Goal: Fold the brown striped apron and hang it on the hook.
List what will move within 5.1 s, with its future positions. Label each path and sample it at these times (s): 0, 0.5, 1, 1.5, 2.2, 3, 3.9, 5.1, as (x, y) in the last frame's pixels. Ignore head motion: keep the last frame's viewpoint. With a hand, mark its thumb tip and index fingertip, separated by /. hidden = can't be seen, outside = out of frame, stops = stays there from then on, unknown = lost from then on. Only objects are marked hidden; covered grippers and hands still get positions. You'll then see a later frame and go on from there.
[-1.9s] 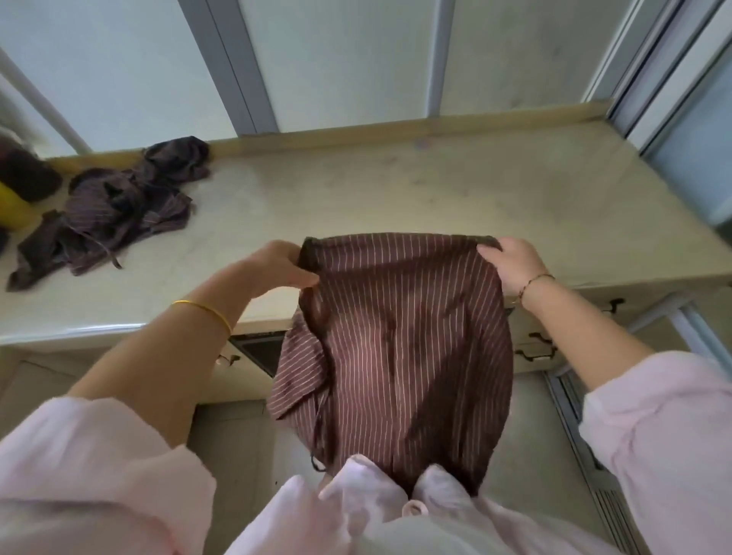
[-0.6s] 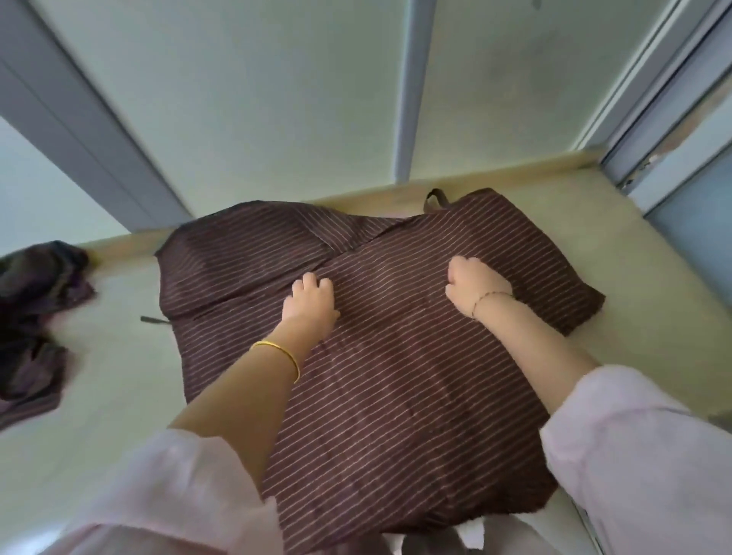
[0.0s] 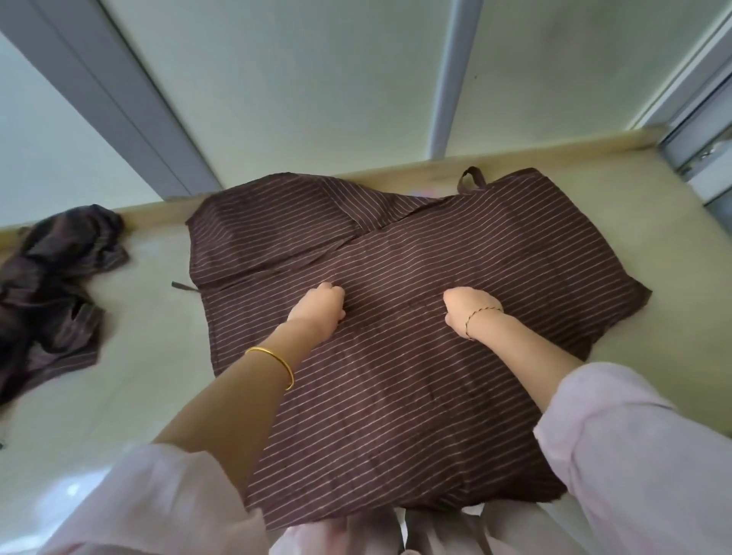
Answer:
brown striped apron: (395, 332) (384, 327) (384, 327) (395, 331) (415, 361) (383, 372) (375, 329) (363, 347)
left hand: (341, 307)/(339, 302) (409, 335)/(404, 327) (507, 492)/(493, 465) (495, 517)/(480, 479) (341, 549)/(356, 503) (272, 363)/(284, 355) (288, 264)/(277, 258) (206, 257)/(204, 256)
right hand: (454, 311)/(451, 304) (535, 352)/(516, 350) (573, 460)/(516, 423) (549, 471)/(526, 466) (533, 549)/(528, 497) (370, 311)/(344, 309) (421, 187)/(420, 186) (361, 228)/(378, 225)

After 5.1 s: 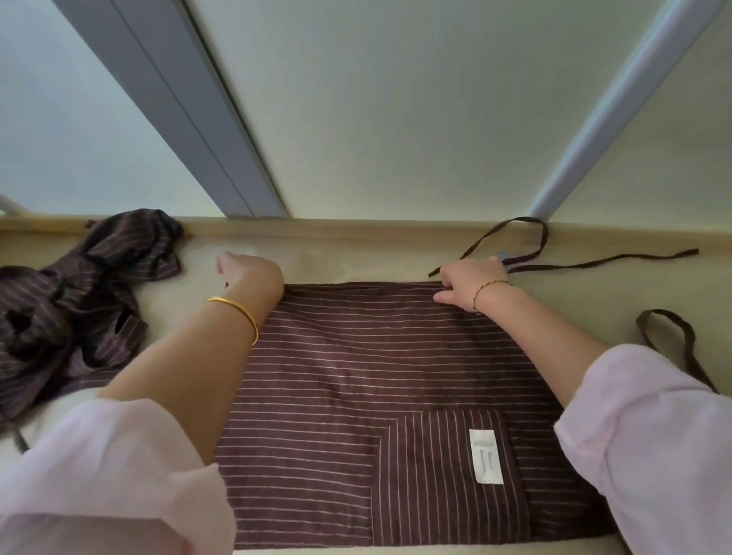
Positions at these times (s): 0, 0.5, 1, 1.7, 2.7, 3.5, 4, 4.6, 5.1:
brown striped apron: (400, 406) (395, 388) (416, 397) (385, 396) (485, 488) (510, 478) (469, 440) (482, 441) (488, 427)
left hand: (256, 290)/(255, 284) (270, 283)/(265, 257) (480, 338)/(468, 293) (488, 357)/(492, 322) (725, 457)/(686, 436) outside/(730, 381) (674, 469)/(663, 435) outside/(730, 492) (723, 403)/(711, 388)
right hand: (431, 289)/(451, 287) (433, 267)/(453, 264) (527, 354)/(533, 341) (590, 382)/(602, 397) (686, 464)/(651, 465) outside (729, 472)/(729, 450) outside outside

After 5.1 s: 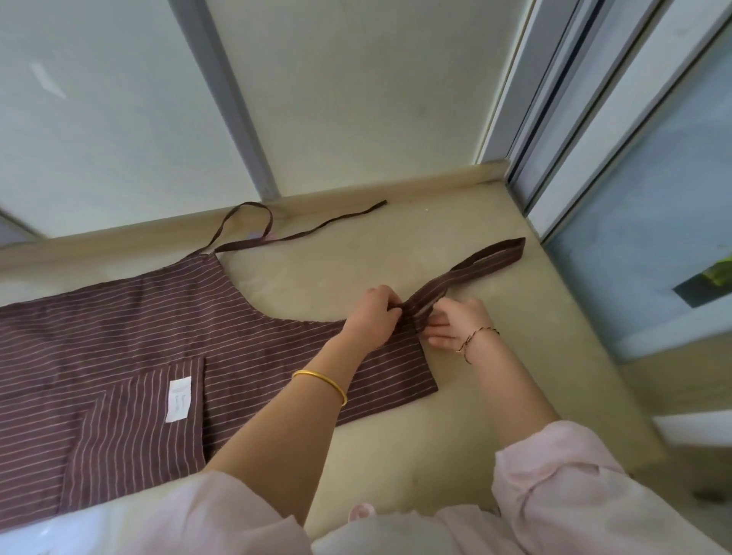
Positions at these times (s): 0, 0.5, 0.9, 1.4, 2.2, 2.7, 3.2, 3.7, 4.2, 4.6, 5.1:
brown striped apron: (189, 372) (197, 370) (202, 367) (208, 370) (163, 383) (162, 383) (169, 383) (159, 380) (144, 377) (122, 429) (179, 439)
left hand: (398, 306)/(398, 298) (406, 317)/(415, 316) (428, 332)/(432, 330) (428, 318)/(437, 293) (291, 335)/(288, 345) (261, 354)/(258, 352) (119, 318)/(120, 294) (101, 300)/(105, 272) (86, 303)/(85, 289) (5, 404)/(51, 383) (115, 485)/(142, 438)
right hand: (433, 307)/(434, 309) (445, 294)/(447, 283) (486, 241)/(477, 225) (516, 184)/(498, 184) (380, 322)/(361, 313) (370, 326)/(379, 321) (228, 287)/(215, 272) (211, 268)/(200, 251) (198, 265)/(213, 270) (211, 338)/(207, 346) (269, 479)/(253, 434)

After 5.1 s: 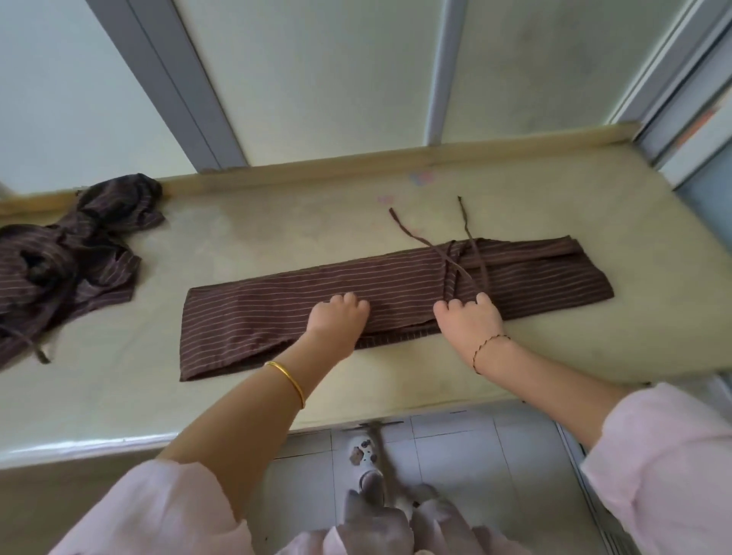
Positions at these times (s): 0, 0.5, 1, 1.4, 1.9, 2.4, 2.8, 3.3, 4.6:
brown striped apron: (395, 300) (383, 299) (381, 292) (373, 294) (385, 276) (484, 268) (447, 285) (432, 281) (430, 288)
left hand: (344, 333)/(357, 303) (337, 340)/(353, 314) (220, 359)/(224, 331) (192, 313)/(173, 314) (284, 233)/(286, 240) (450, 232)/(430, 224) (392, 300)/(389, 304) (395, 268)/(387, 271) (420, 191)/(421, 193)
right hand: (468, 333)/(447, 303) (455, 359)/(453, 357) (306, 323)/(316, 284) (318, 342)/(330, 274) (312, 348)/(325, 281) (519, 274)/(523, 284) (489, 261)/(491, 271) (477, 246)/(481, 256) (464, 205)/(470, 203)

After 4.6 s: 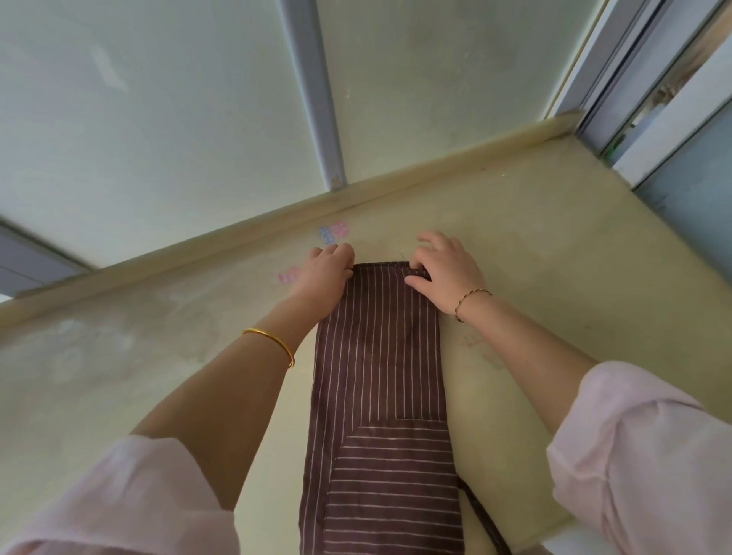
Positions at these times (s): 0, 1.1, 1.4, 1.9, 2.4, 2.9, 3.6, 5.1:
brown striped apron: (381, 400) (379, 392) (383, 389) (381, 392) (366, 417) (360, 384) (365, 387) (344, 342)
left hand: (346, 263)/(347, 264) (340, 320)/(327, 286) (343, 418)/(342, 408) outside/(360, 495) (316, 415)/(342, 414) (310, 362)/(299, 355) (360, 381)/(364, 332) (310, 388)/(326, 364)
right hand: (405, 274)/(413, 267) (407, 320)/(415, 277) (433, 409)/(411, 384) (442, 408)/(412, 384) (435, 399)/(430, 427) (397, 359)/(409, 339) (488, 312)/(476, 296) (388, 381)/(377, 366)

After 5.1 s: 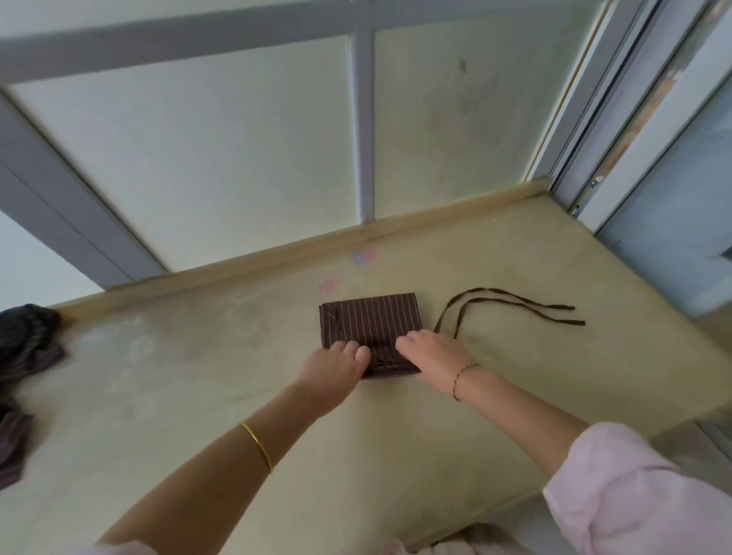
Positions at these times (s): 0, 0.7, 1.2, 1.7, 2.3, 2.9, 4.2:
brown striped apron: (374, 334) (382, 387) (379, 385) (392, 387) (351, 381) (328, 362) (347, 346)
left hand: (348, 365)/(361, 347) (349, 377)/(345, 379) (338, 363)/(331, 360) (398, 354)/(404, 338) (334, 345)/(350, 328) (314, 330)/(325, 333) (322, 321)/(342, 322)
right hand: (410, 363)/(402, 350) (408, 357)/(416, 359) (404, 352)/(422, 346) (398, 348)/(405, 343) (392, 307)/(383, 319) (329, 304)/(324, 290) (328, 316)/(329, 315)

